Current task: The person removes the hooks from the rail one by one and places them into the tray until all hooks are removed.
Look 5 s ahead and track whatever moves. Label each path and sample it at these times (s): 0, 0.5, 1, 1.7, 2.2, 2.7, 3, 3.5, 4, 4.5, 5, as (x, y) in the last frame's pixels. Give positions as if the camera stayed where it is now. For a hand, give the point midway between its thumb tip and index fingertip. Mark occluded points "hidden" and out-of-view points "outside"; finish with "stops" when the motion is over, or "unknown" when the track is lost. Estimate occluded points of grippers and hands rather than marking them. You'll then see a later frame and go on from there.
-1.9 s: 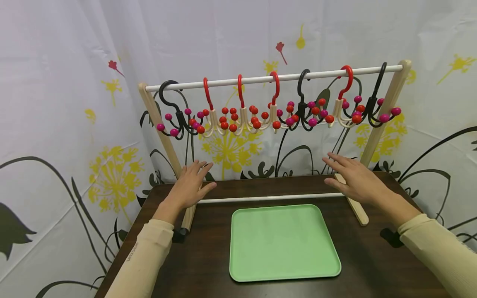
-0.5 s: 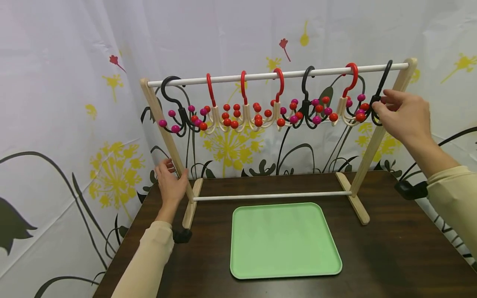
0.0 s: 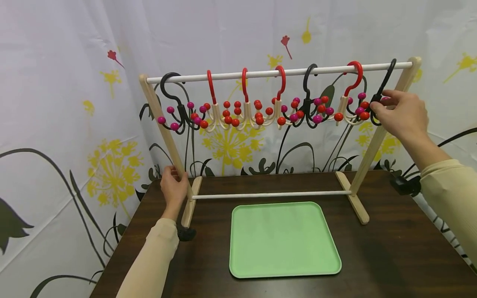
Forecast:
black hook with pink balls: (376, 100) (376, 101) (378, 96) (387, 97) (389, 159) (321, 209) (312, 208) (309, 209) stops
right hand: (366, 96) (366, 96) (368, 93) (377, 91) (378, 154) (312, 205) (301, 206) (298, 205) (312, 202) (340, 120) (324, 96)

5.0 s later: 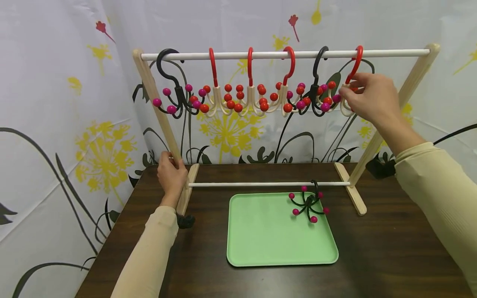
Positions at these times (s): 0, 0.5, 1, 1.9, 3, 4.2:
red and cream hook with red balls: (346, 89) (347, 87) (361, 79) (341, 191) (291, 205) (290, 203)
right hand: (333, 84) (333, 85) (349, 74) (329, 186) (281, 203) (298, 211)

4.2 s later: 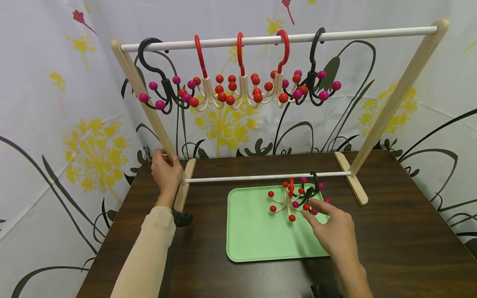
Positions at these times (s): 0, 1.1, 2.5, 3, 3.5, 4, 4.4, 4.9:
black hook with pink balls: (311, 79) (312, 78) (346, 69) (331, 153) (272, 215) (270, 202) (270, 196) (268, 193)
right hand: (296, 205) (303, 75) (329, 62) (316, 148) (258, 210) (256, 195) (259, 190) (256, 189)

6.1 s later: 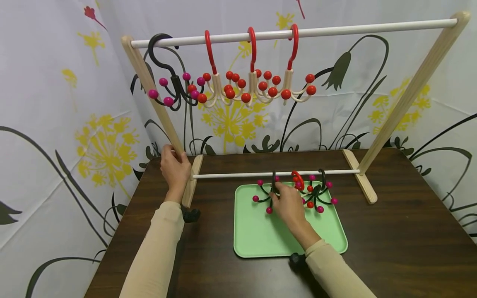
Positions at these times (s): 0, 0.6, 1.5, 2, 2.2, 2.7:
right hand: (261, 192) (264, 192) (292, 127) (289, 69) (283, 69) (284, 72)

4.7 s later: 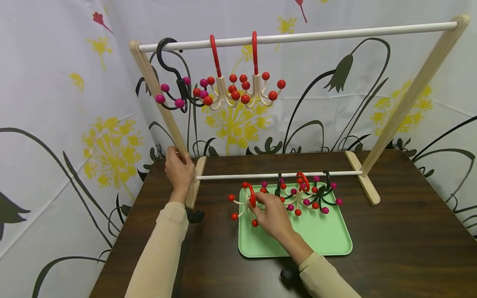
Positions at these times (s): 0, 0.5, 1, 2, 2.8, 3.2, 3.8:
right hand: (242, 203) (246, 201) (249, 198) (296, 204) (261, 80) (246, 79) (254, 78)

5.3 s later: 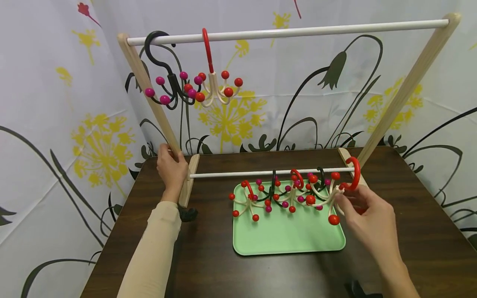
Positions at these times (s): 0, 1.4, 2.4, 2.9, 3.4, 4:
red and cream hook with red balls: (336, 194) (326, 227) stops
right hand: (327, 191) (315, 223) (335, 216) (314, 176) (244, 112) (203, 73)

